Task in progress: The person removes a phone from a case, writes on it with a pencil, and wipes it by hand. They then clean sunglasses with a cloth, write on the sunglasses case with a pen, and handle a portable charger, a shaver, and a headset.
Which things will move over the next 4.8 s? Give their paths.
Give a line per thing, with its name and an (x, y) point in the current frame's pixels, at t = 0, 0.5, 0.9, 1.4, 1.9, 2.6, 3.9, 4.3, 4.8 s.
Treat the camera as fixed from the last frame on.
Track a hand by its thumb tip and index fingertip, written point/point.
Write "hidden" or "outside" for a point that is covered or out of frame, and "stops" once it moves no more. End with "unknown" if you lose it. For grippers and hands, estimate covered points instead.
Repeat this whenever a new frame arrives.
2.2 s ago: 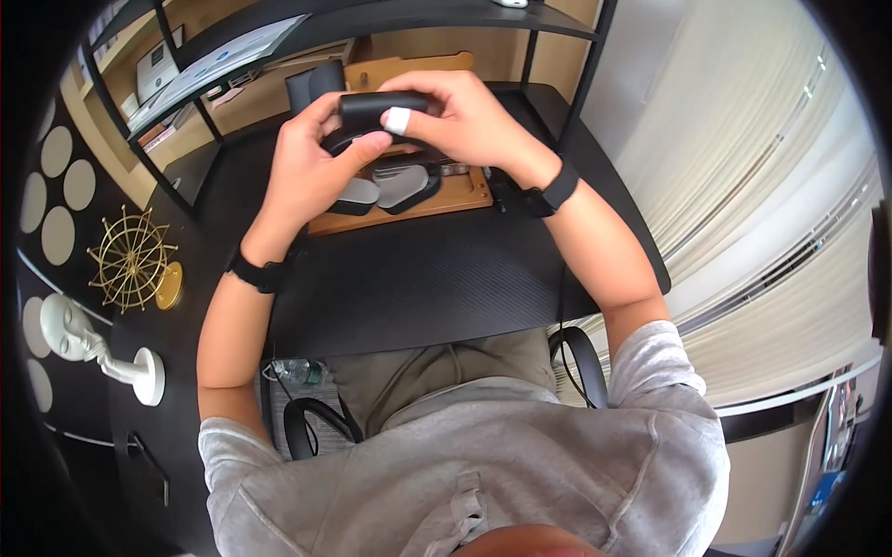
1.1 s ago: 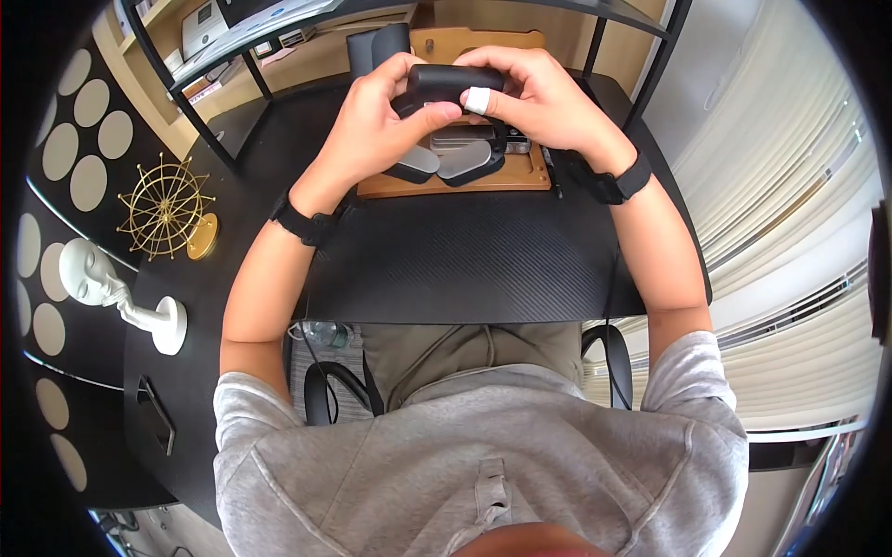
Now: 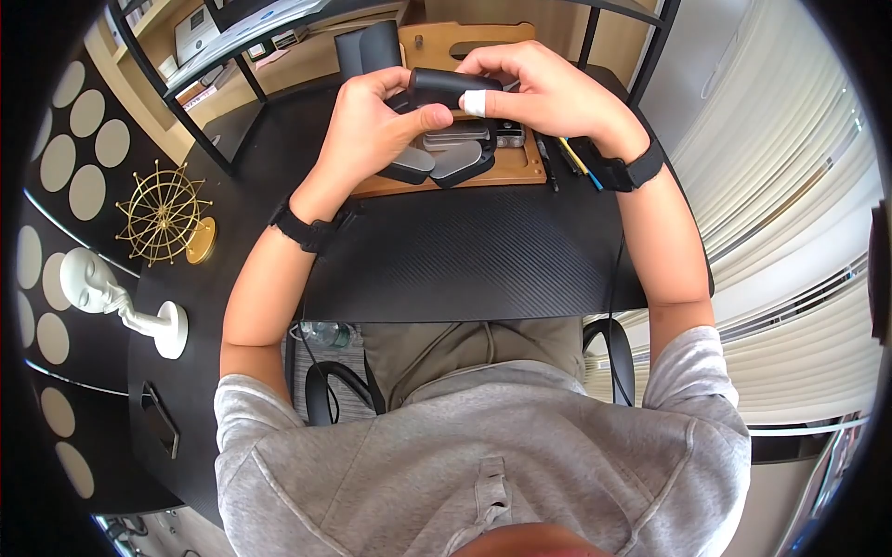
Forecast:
black headset with gray pads: (449, 120) (443, 113) (443, 117) (442, 115) (435, 104) (453, 81) (439, 71) (417, 47) (432, 45)
left hand: (452, 116)/(433, 95) (436, 82)/(426, 95) (431, 77)/(419, 102) (429, 75)/(422, 102) (407, 60)/(416, 86) (413, 66)/(420, 79) (371, 46)/(386, 79) (302, 42)/(339, 65) (322, 42)/(374, 82)
right hand: (464, 102)/(460, 88) (462, 97)/(455, 79) (463, 95)/(456, 77) (457, 93)/(449, 76) (457, 71)/(443, 75) (470, 49)/(459, 32) (463, 89)/(456, 57) (468, 64)/(442, 48) (480, 68)/(483, 54)

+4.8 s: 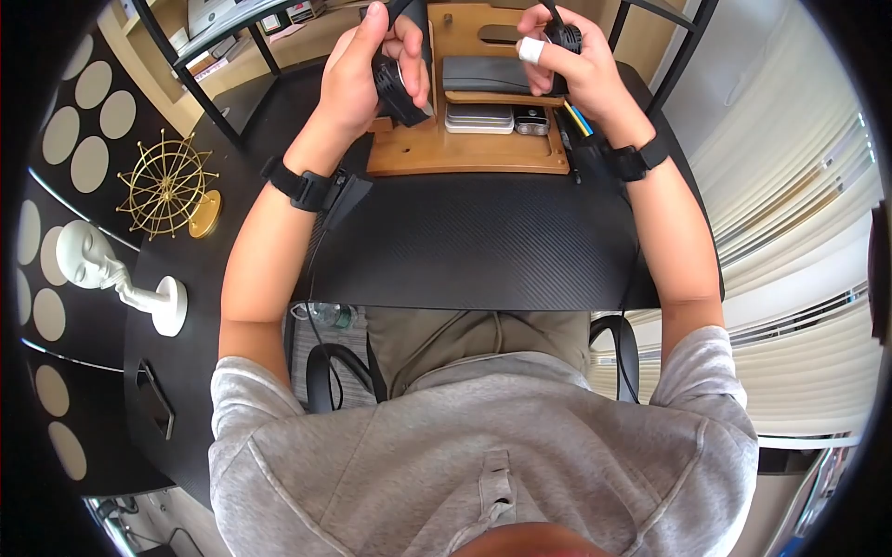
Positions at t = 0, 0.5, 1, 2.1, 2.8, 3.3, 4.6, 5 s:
black headset with gray pads: (472, 21) (474, 28) (478, 25) (489, 34) (470, 27) (470, 37) (467, 45) (475, 52)
left hand: (357, 7)/(408, 53) (365, 9)/(410, 57) (363, 6)/(390, 54) (394, 5)/(424, 52) (389, 8)/(418, 26) (405, 13)/(425, 37) (396, 13)/(425, 32) (405, 16)/(433, 37)
right hand: (518, 50)/(522, 36) (541, 72)/(538, 50) (535, 20)/(528, 41) (532, 12)/(549, 59) (542, 5)/(507, 23) outside/(510, 45) outside/(649, 36) outside/(599, 39)

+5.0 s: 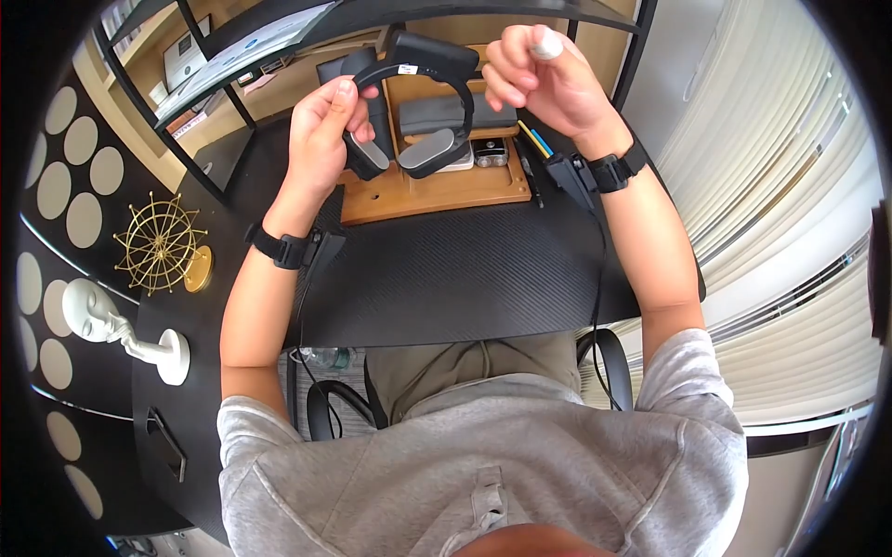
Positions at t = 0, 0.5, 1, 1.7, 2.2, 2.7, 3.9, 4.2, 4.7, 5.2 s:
black headset with gray pads: (417, 103) (430, 109) (440, 125) (538, 86) (577, 67) (498, 57) (472, 55) stops
left hand: (348, 80)/(378, 94) (361, 96)/(384, 108) (383, 107)/(405, 124) (418, 151)/(416, 131) (424, 155)/(414, 150) (425, 162)/(416, 153) (430, 169)/(420, 161) (430, 169)/(420, 161) (420, 171)/(412, 148) (418, 190)/(416, 158)
right hand: (535, 27)/(524, 73) (443, 104)/(448, 70) (452, 132)/(440, 110) (531, 86)/(527, 59) (569, 55)/(570, 43) (513, 66)/(511, 34) (502, 70)/(496, 44) (495, 81)/(492, 55) (507, 68)/(514, 74) (508, 124)/(503, 100)

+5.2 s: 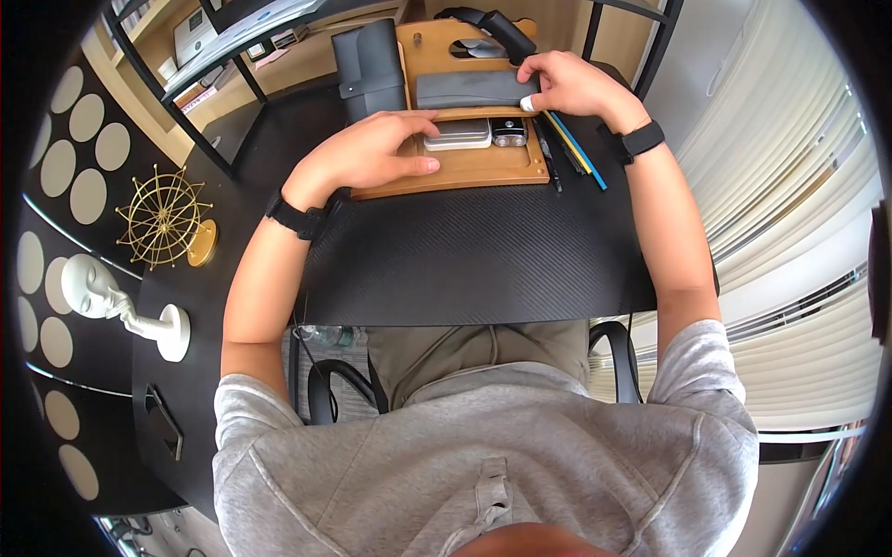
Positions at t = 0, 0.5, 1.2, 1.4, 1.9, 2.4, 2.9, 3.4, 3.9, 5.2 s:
black pen with a clip and label: (573, 152) (573, 152) (573, 152) (573, 152) (574, 152) (570, 79) (470, 125) (413, 67) (443, 36) (448, 42)
blue pencil: (580, 152) (580, 152) (580, 152) (580, 152) (588, 160) (605, 150) stops
left hand: (432, 164)/(431, 133) (435, 184)/(435, 151) (432, 204)/(437, 166) (432, 204)/(438, 167) unknown
right hand: (527, 103)/(523, 79) (522, 119)/(503, 92) (558, 147)/(561, 126) (572, 140)/(583, 125) (562, 147)/(579, 135) (571, 87)/(587, 94) (489, 141)/(510, 132) (488, 124)/(496, 120) (513, 34)/(494, 33) (500, 51)/(486, 40)

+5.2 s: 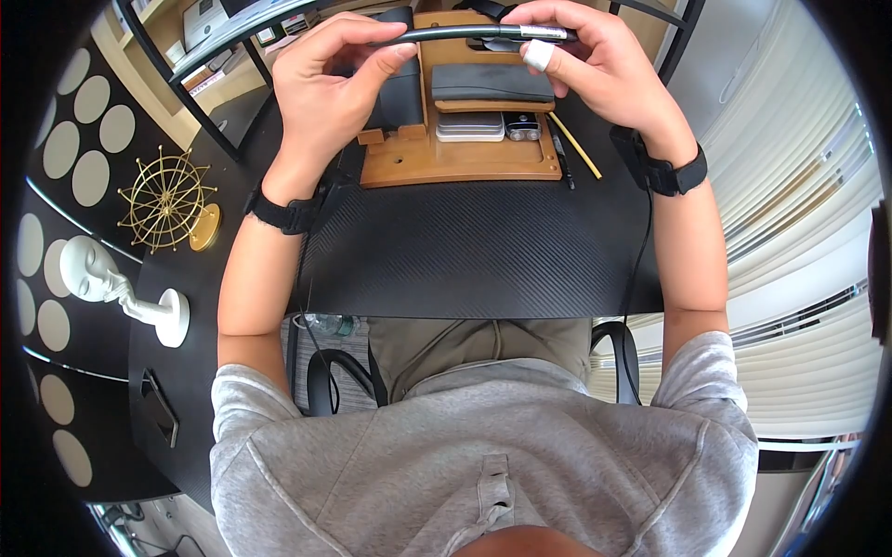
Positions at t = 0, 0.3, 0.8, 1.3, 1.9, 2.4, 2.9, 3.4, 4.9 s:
black pen with a clip and label: (479, 31) (473, 23) (477, 25) (478, 26) (488, 49) (479, 67) (486, 58) (465, 49) (478, 43)
left hand: (400, 50)/(399, 30) (384, 44)/(380, 26) (394, 41)/(390, 27) (399, 44)/(395, 32) (407, 67)/(407, 54) (416, 88)/(406, 79) (420, 75)/(407, 84) (395, 62)/(388, 50) (423, 67)/(418, 58)
right hand: (523, 45)/(508, 33) (529, 44)/(517, 34) (533, 42)/(520, 35) (531, 44)/(520, 34) (516, 55)/(516, 46) (517, 65)/(515, 51) (527, 65)/(521, 52) (517, 71)/(510, 56) (518, 53)/(505, 33)

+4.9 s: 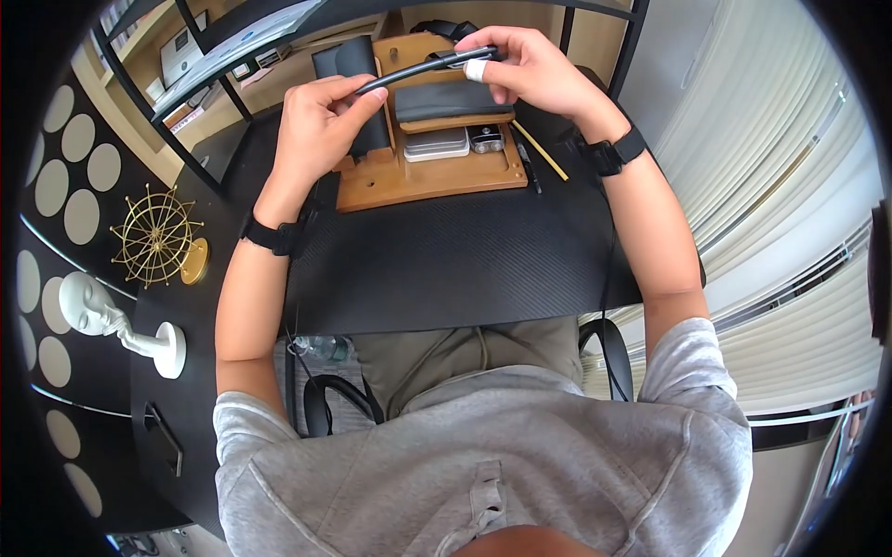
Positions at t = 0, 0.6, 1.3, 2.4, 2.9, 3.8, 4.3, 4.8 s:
black pen with a clip and label: (425, 65) (444, 64) (424, 64) (413, 73) (419, 75) (424, 99) (432, 110) (426, 103)
left hand: (379, 93)/(376, 85) (384, 97)/(379, 88) (365, 82)/(358, 70) (375, 82)/(367, 67) (383, 86)/(374, 67) (398, 100)/(397, 85) (403, 105)/(406, 92) (393, 96)/(389, 81)
right hand: (466, 69)/(453, 51) (481, 66)/(465, 48) (477, 67)/(455, 60) (464, 84)/(455, 70) (470, 83)/(467, 68) (445, 106)/(440, 98) (446, 112)/(437, 114) (456, 102)/(444, 107)

